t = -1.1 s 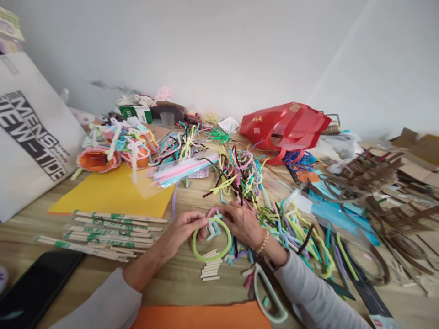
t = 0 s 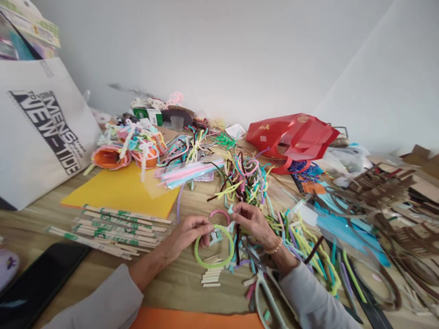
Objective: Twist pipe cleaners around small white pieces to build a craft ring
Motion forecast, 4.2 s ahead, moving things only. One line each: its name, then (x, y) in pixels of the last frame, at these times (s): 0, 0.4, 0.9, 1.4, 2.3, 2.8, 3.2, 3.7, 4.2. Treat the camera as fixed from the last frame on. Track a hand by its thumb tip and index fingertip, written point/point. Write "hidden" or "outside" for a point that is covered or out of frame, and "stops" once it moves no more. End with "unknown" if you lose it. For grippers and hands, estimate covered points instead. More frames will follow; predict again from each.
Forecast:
yellow-green pipe cleaner ring: (214, 247) (213, 248) (213, 253) (212, 262) (209, 255) stops
light blue twisted pipe cleaner piece: (231, 212) (236, 212) (231, 213) (221, 230) (218, 231) (218, 229) (217, 226) (220, 231) (220, 229)
left hand: (217, 227)/(214, 236) (216, 228)/(212, 237) (216, 233)/(214, 240) (219, 237)/(216, 241) (220, 239)/(213, 238) (220, 238)/(219, 234) (220, 233)/(218, 234) (223, 239)/(218, 238) (223, 237)/(218, 237)
right hand: (231, 215)/(233, 218) (238, 210)/(238, 211) (236, 213)/(235, 213) (226, 232)/(222, 232) (221, 239)/(220, 235) (221, 234)/(220, 234) (222, 234)/(218, 228) (224, 231)/(219, 232) (225, 229)/(220, 230)

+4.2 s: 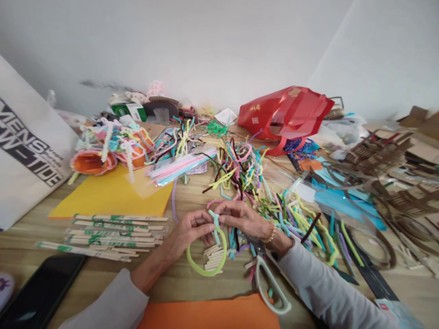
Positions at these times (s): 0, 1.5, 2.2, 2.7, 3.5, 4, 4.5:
yellow-green pipe cleaner ring: (206, 250) (215, 241) (213, 241) (218, 247) (215, 253) (211, 246) (211, 241)
light blue twisted pipe cleaner piece: (215, 220) (215, 208) (217, 208) (216, 214) (214, 219) (208, 213) (204, 211)
left hand: (219, 228)/(214, 228) (216, 226)/(215, 223) (217, 222)/(213, 224) (217, 226)/(213, 227) (220, 231)/(216, 228) (217, 224)/(215, 215) (213, 221)/(212, 218)
right hand: (219, 221)/(216, 221) (223, 208)/(216, 208) (221, 216)/(218, 212) (218, 223)/(219, 220) (218, 230)/(219, 225) (214, 228)/(217, 223) (214, 228)/(208, 225)

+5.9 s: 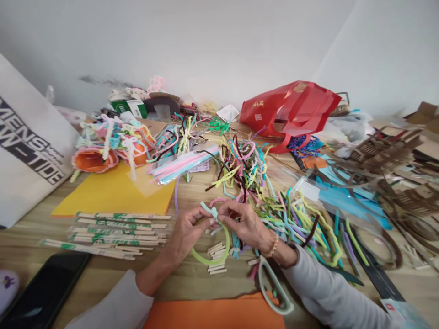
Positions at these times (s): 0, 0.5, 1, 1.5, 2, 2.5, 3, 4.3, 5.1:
yellow-green pipe cleaner ring: (210, 242) (211, 251) (221, 252) (215, 240) (219, 238) (220, 245) (222, 246) (218, 239) (209, 224)
light blue twisted pipe cleaner piece: (212, 211) (213, 216) (219, 227) (205, 210) (210, 211) (215, 221) (217, 219) (210, 208) (189, 205)
left hand: (217, 222)/(216, 221) (219, 228)/(217, 224) (219, 230)/(220, 234) (218, 220)/(213, 218) (215, 221)/(215, 220) (215, 223)/(216, 226) (217, 227)/(218, 224) (216, 221)/(215, 217) (205, 207)/(202, 208)
right hand: (219, 218)/(220, 222) (219, 224)/(223, 226) (223, 225)/(226, 226) (220, 225)/(211, 218) (220, 220)/(213, 216) (218, 223)/(221, 231) (219, 224)/(222, 230) (219, 220)/(222, 220) (221, 224)/(212, 215)

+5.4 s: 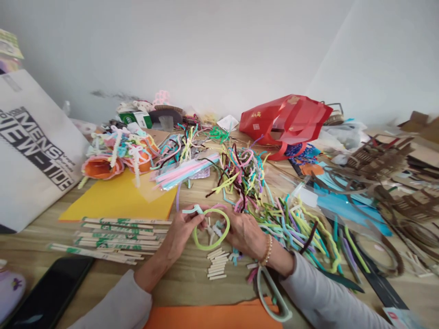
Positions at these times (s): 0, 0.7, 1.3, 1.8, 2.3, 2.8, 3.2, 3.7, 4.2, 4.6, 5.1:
yellow-green pipe cleaner ring: (211, 229) (210, 228) (207, 245) (205, 246) (210, 238) (210, 240) (210, 244) (218, 228) (219, 238) (221, 244) (223, 243)
light blue twisted pipe cleaner piece: (195, 210) (193, 208) (195, 218) (193, 218) (192, 215) (192, 218) (194, 223) (200, 214) (200, 233) (199, 235) (203, 238)
light blue twisted pipe cleaner piece: hidden (223, 208) (214, 217) (217, 220) (219, 211) (221, 211) (221, 217) (227, 205) (224, 208) (223, 211) (223, 213)
left hand: (208, 216)/(209, 209) (208, 212)/(209, 210) (216, 221)/(214, 223) (214, 221)/(213, 226) (210, 217)/(211, 216) (212, 219)/(209, 222) (213, 221)/(208, 224) (209, 219)/(216, 210) (214, 219)/(214, 218) (216, 226)/(215, 226) (209, 210)/(219, 223)
right hand: (223, 228)/(216, 213) (225, 213)/(222, 210) (217, 219)/(212, 219) (222, 214)/(217, 221) (222, 216)/(218, 216) (221, 219)/(218, 217) (219, 227)/(218, 218) (225, 210)/(224, 206) (221, 218)/(219, 212) stops

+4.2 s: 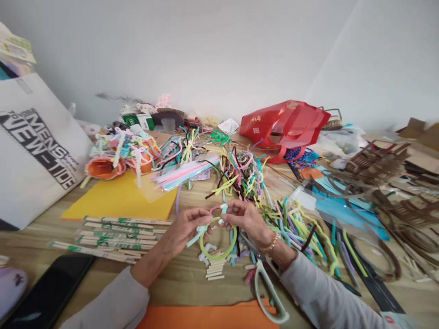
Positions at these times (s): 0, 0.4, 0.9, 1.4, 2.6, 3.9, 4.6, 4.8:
yellow-green pipe cleaner ring: (218, 239) (220, 244) (222, 243) (220, 248) (215, 248) (215, 229) stops
light blue twisted pipe cleaner piece: (199, 233) (198, 235) (202, 239) (200, 250) (195, 242) stops
light blue twisted pipe cleaner piece: (224, 209) (222, 212) (222, 214) (218, 221) (215, 220) (203, 209) stops
left hand: (214, 219)/(213, 219) (215, 227)/(214, 227) (208, 211)/(218, 223) (219, 231)/(216, 228) (217, 229)/(216, 223) (209, 217)/(204, 213) stops
right hand: (220, 218)/(219, 213) (220, 220)/(218, 213) (220, 222)/(217, 216) (216, 227)/(215, 222) (217, 222)/(213, 217) (223, 215)/(226, 221) (223, 216)/(225, 221) (222, 215)/(223, 218)

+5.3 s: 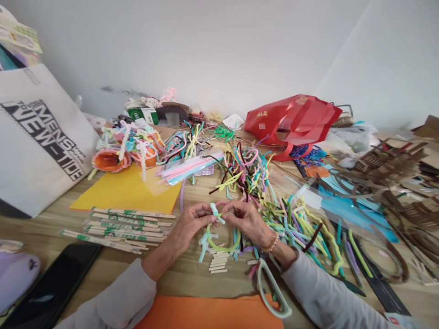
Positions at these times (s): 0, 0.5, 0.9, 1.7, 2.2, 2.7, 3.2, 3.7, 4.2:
right hand: (221, 216)/(222, 219) (222, 217)/(223, 220) (223, 218)/(222, 222) (222, 217)/(221, 219) (227, 208)/(228, 213) (221, 221)/(217, 206) (223, 219)/(216, 218) stops

